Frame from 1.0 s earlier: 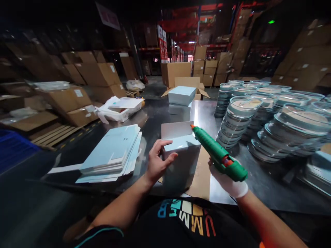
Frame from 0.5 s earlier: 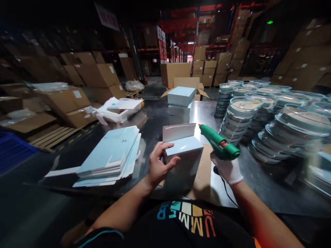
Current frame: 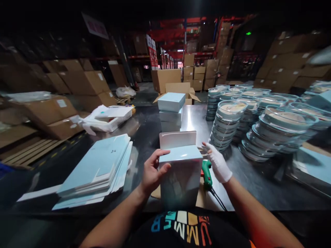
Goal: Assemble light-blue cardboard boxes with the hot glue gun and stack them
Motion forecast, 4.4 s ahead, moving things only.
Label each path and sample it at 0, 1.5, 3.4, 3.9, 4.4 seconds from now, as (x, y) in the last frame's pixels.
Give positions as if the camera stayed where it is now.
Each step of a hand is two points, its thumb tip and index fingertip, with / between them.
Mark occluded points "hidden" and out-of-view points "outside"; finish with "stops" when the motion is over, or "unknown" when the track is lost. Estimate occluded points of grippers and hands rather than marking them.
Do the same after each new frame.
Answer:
light-blue cardboard box: (179, 169) (176, 161) (227, 122) (200, 138) (179, 181)
oval glass dish: (232, 109) (232, 109) (303, 123) (306, 135) (232, 189)
left hand: (169, 163)/(168, 154) (168, 169)/(167, 147) (215, 125)/(227, 132) (190, 149)/(183, 140) (174, 183)/(165, 165)
right hand: (203, 149)/(198, 148) (180, 177)/(170, 161) (259, 112)/(253, 115) (319, 128)/(299, 131) (227, 143)/(226, 149)

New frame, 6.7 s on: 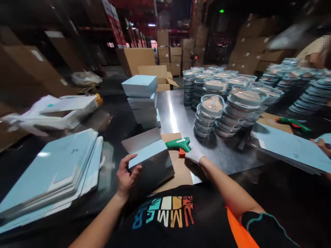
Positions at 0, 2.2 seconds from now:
light-blue cardboard box: (150, 162) (158, 148)
left hand: (139, 165)/(134, 157) (149, 161)/(145, 149)
right hand: (182, 154)/(181, 149) (158, 149)/(161, 138)

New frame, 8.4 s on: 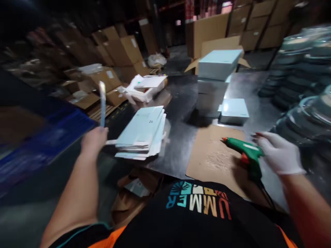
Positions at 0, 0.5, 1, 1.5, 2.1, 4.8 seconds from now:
green hot glue gun: (247, 152) (247, 152) (249, 159) (262, 164) (268, 169) (298, 173)
long translucent glue stick: (102, 107) (191, 145) outside outside outside outside
left hand: (110, 126)/(105, 132) (238, 169)/(239, 155) (255, 162)/(252, 151) (259, 167)/(253, 150) (265, 171)/(266, 159) (217, 160)/(205, 130)
right hand: (255, 138)/(253, 136) (266, 185)/(259, 167) (294, 182)/(283, 169) (295, 190)/(279, 171) (301, 177)/(286, 174) (250, 160)/(253, 128)

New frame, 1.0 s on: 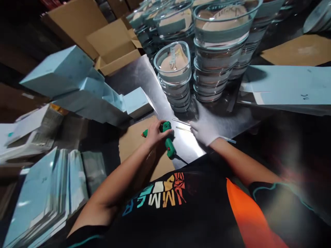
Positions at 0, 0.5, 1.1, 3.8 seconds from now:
green hot glue gun: (164, 132) (159, 136) (168, 135) (137, 144)
long translucent glue stick: (204, 132) (193, 132) (191, 123) (164, 138)
left hand: (171, 130)/(166, 123) (164, 138)/(157, 127) (175, 134)/(172, 125) (111, 167)/(88, 147)
right hand: (192, 128)/(187, 123) (187, 136)/(180, 129) (187, 124)/(184, 127) (107, 159)/(100, 125)

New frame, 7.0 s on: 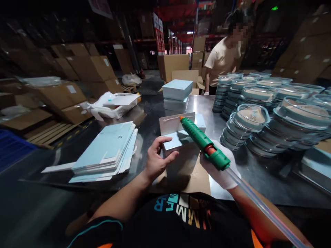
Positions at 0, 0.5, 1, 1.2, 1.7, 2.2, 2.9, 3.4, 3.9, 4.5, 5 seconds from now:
green hot glue gun: hidden hidden (228, 155) (228, 155) (228, 155) (228, 155) (228, 155) (228, 155) (228, 155) (214, 136) (212, 129)
light-blue cardboard box: (179, 152) (181, 154) (189, 155) (187, 158) (196, 153) (185, 131) (179, 163) (177, 164) (169, 157) (170, 155) (170, 155)
oval glass dish: (252, 117) (252, 117) (252, 117) (252, 117) (252, 117) (264, 108) (185, 163) hidden hidden hidden hidden
long translucent glue stick: hidden hidden (248, 160) (248, 160) (248, 160) (248, 160) (248, 160) (248, 160) (248, 160) (288, 194) (283, 214)
left hand: (178, 151)/(170, 140) (170, 147)/(166, 138) (180, 154)/(176, 145) (179, 155)/(180, 145) (186, 155)/(193, 129) (175, 148)/(167, 133) (168, 172)/(166, 173) (171, 174)/(166, 162) (165, 168)/(159, 155) (166, 170)/(161, 155) (165, 167)/(160, 153)

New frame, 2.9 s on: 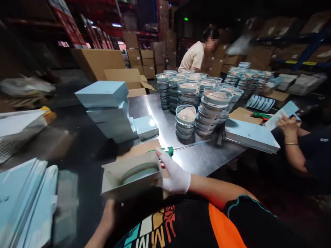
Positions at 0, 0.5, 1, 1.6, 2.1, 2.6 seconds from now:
green hot glue gun: (167, 152) (167, 152) (167, 152) (149, 139) (151, 129) (155, 133)
light-blue cardboard box: (132, 179) (129, 182) (116, 180) (117, 176) stops
long translucent glue stick: (192, 144) (192, 144) (192, 144) (218, 159) (220, 173) (222, 161)
left hand: (123, 196)/(121, 198) (126, 197)/(114, 187) (114, 196)/(98, 185) (115, 199)/(102, 184) (112, 196)/(101, 181) (113, 195)/(101, 182)
right hand: (150, 186)/(149, 153) (144, 163)/(144, 151) (164, 165)/(163, 160) (159, 150)/(158, 145) (157, 138)/(161, 133) (161, 144)/(163, 137)

